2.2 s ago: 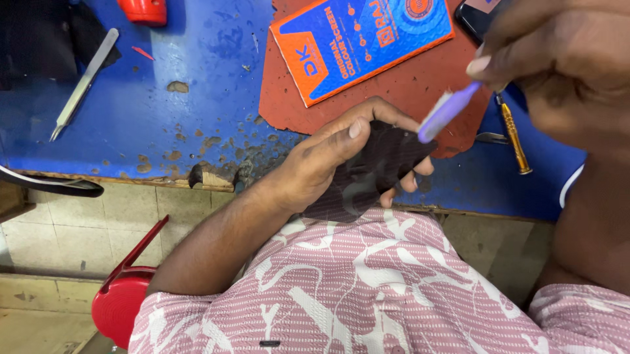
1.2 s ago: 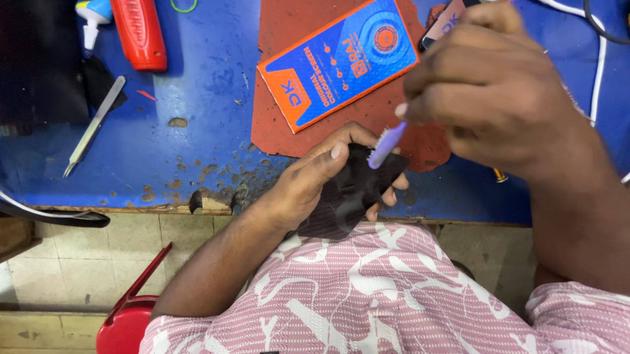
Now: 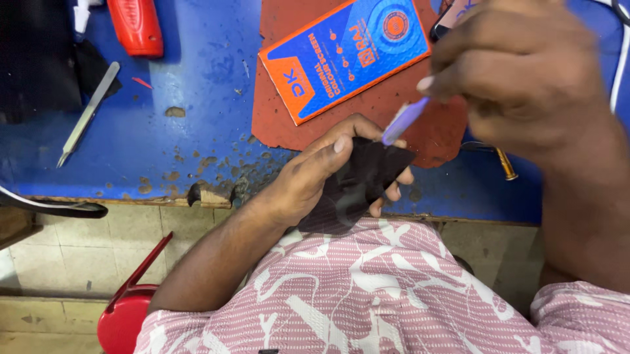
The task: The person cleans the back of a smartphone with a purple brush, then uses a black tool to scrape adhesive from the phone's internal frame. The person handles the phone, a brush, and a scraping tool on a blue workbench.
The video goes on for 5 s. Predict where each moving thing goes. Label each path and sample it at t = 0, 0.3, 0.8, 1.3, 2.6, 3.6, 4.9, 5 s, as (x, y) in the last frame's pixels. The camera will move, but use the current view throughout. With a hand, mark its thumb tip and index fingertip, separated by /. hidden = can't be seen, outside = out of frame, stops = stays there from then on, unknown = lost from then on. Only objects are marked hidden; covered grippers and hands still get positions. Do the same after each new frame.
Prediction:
purple toothbrush: (408, 116) (418, 124) (410, 124) (452, 100) (513, 89) (509, 83) (435, 124) (433, 134)
black display panel with silver back and long orange flex cable: (356, 186) (357, 185) (359, 182) (361, 178) (342, 171) (370, 53) (322, 125) (324, 123)
left hand: (342, 134)/(388, 151) (342, 135)/(388, 150) (343, 132)/(384, 152) (339, 127)/(388, 144) (289, 128)/(372, 134) (382, 160)/(376, 15) (381, 160)/(400, 85) (381, 159)/(399, 87)
right hand: (453, 79)/(435, 86) (452, 82)/(437, 89) (451, 82)/(437, 91) (498, 51)/(478, 68) (537, 102)/(539, 97) (520, 112)/(536, 103) (453, 121)/(469, 125) (454, 125)/(470, 129)

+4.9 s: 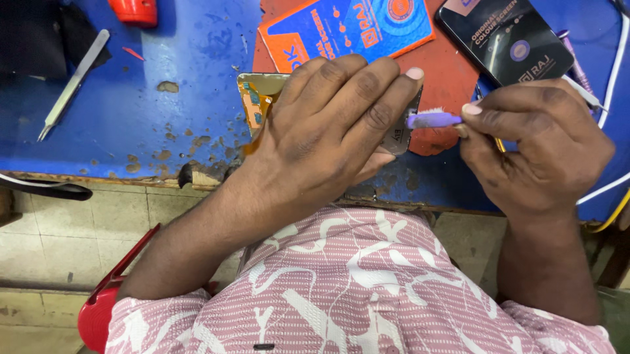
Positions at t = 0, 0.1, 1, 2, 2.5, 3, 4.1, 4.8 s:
purple toothbrush: (443, 119) (441, 129) (476, 109) (463, 110) (441, 108) (439, 101) (551, 126) (594, 161)
black display panel with silver back and long orange flex cable: (330, 113) (332, 112) (337, 113) (369, 154) (361, 157) (360, 157) (382, 115) (396, 127)
left hand: (388, 154)/(418, 73) (387, 152)/(416, 75) (392, 149)/(418, 76) (349, 107)/(403, 114) (342, 116)/(390, 117) (340, 115)/(389, 114) (430, 164)/(440, 94) (332, 172)/(329, 78)
right hand: (461, 117)/(479, 121) (462, 121)/(479, 126) (494, 112)/(512, 113) (484, 109)/(498, 107) (461, 114)/(477, 110) (473, 106)/(483, 108) (519, 151)/(547, 142) (460, 141)/(481, 137)

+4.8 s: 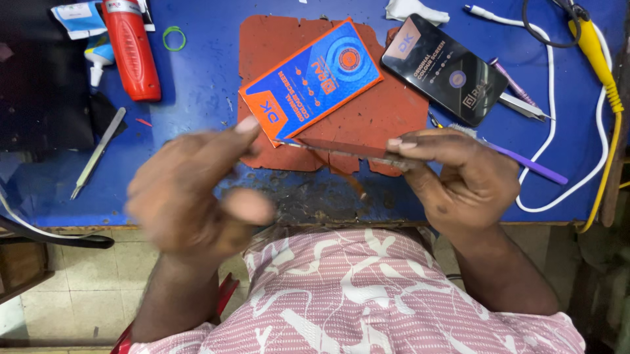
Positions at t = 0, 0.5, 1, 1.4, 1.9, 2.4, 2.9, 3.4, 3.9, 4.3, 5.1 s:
black display panel with silver back and long orange flex cable: (345, 150) (324, 157) (322, 152) (323, 152) (327, 152) (329, 155) (328, 156) (328, 159) (327, 159) (216, 57) (209, 65)
blue and orange screen box: (311, 83) (311, 83) (311, 83) (311, 83) (311, 83) (311, 83) (311, 83) (311, 83) (311, 83) (311, 83) (328, 65)
left hand: (282, 192)/(259, 123) (338, 160)/(353, 128) (339, 158)/(352, 125) (342, 157)/(352, 127) (342, 161)/(355, 125) (343, 164)/(353, 129) (342, 166)/(355, 131) (342, 169)/(354, 139) (338, 163)/(352, 127) (217, 34)/(200, 22) (326, 122)/(318, 41)
right hand: (401, 154)/(411, 147) (379, 177)/(410, 178) (370, 177)/(388, 188) (373, 181)/(389, 189) (372, 182)/(388, 188) (373, 181)/(394, 184) (372, 181)/(393, 186) (371, 192)/(394, 194) (368, 192)/(390, 197) (416, 174)/(448, 172) (395, 186)/(415, 179)

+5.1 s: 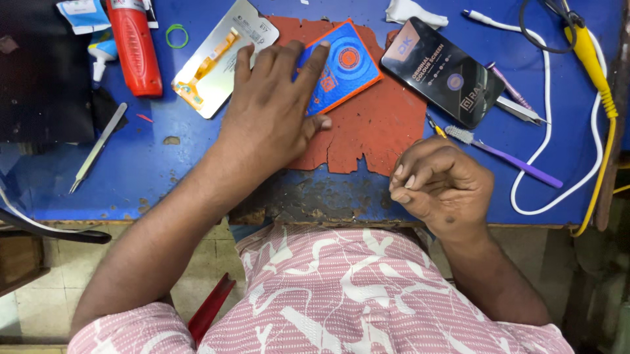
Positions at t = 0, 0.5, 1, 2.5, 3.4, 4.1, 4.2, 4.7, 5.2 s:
blue and orange screen box: (330, 71) (226, 20) hidden hidden hidden hidden hidden hidden hidden
left hand: (327, 126)/(321, 47) (199, 66)/(212, 15) (371, 185)/(368, 168) (356, 164)/(365, 162) (363, 173)/(359, 165) (346, 160)/(352, 158) (348, 162)/(352, 160) (354, 172)/(359, 161) (356, 171)/(358, 163)
right hand: (394, 190)/(413, 184) (416, 192)/(426, 183) (370, 183)/(388, 174) (376, 172)/(386, 166) (360, 174)/(385, 172) (370, 169)/(381, 151) (370, 169)/(381, 155) (375, 164)/(387, 157) (371, 163)/(383, 157)

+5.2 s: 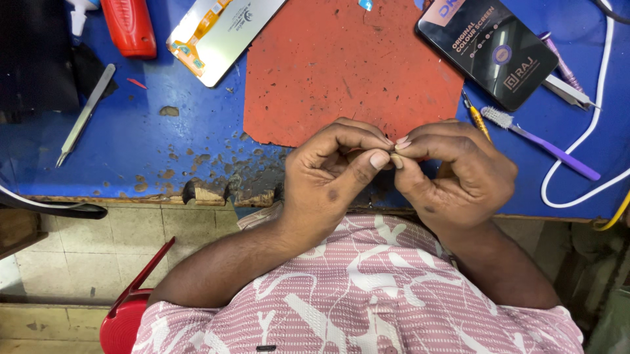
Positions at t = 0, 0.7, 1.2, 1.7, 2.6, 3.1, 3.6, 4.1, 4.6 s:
replacement phone screen with black DK printed film: (487, 47) (487, 47) (487, 47) (487, 47) (479, 46) (424, 97) (372, 120) (503, 143) (507, 144)
blue smartphone body with exposed inner frame: hidden hidden hidden hidden hidden hidden hidden (485, 132) (482, 157)
left hand: (378, 157)/(381, 148) (368, 151)/(370, 146) (373, 159)/(375, 147) (372, 154)/(375, 151) (294, 131)/(294, 129) (283, 129)/(285, 127) (290, 156)/(294, 156) (468, 266)/(450, 246) (492, 251)/(478, 242)
right hand: (395, 148)/(411, 143) (398, 146)/(413, 134) (394, 146)/(402, 137) (390, 150)/(396, 143) (455, 93)/outside (409, 148)/(474, 45) (354, 172)/(392, 77) (438, 198)/(517, 84) (466, 211)/(539, 108)

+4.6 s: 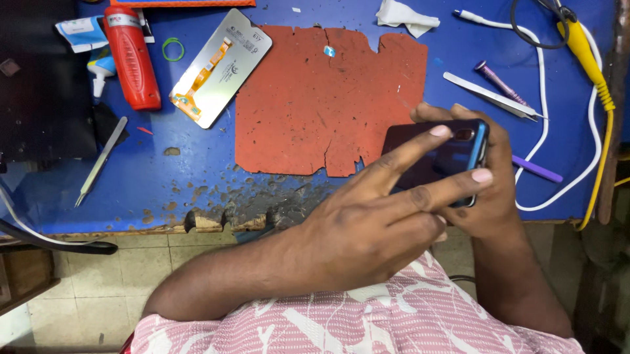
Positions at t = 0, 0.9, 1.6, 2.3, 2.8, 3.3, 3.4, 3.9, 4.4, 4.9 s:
replacement phone screen with black DK printed film: (448, 145) (465, 146) (450, 151) (426, 162) stops
blue smartphone body with exposed inner frame: (436, 159) (325, 138) (326, 150) stops
left hand: (442, 235)/(427, 227) (277, 166)/(275, 165) (265, 175)/(262, 170) (343, 186)/(346, 184) (333, 185)/(335, 186) (322, 178)/(325, 175) (302, 174)/(305, 171) (270, 175)/(262, 173) (279, 191)/(276, 171) (281, 192)/(278, 173)
right hand: (421, 204)/(461, 111) (456, 180)/(513, 104) (522, 141)/(541, 122) (369, 190)/(376, 176) (348, 181)/(349, 173) (366, 148)/(369, 142) (370, 140)/(372, 136) (326, 121)/(320, 115) (303, 152)/(286, 146) (305, 157)/(287, 149)

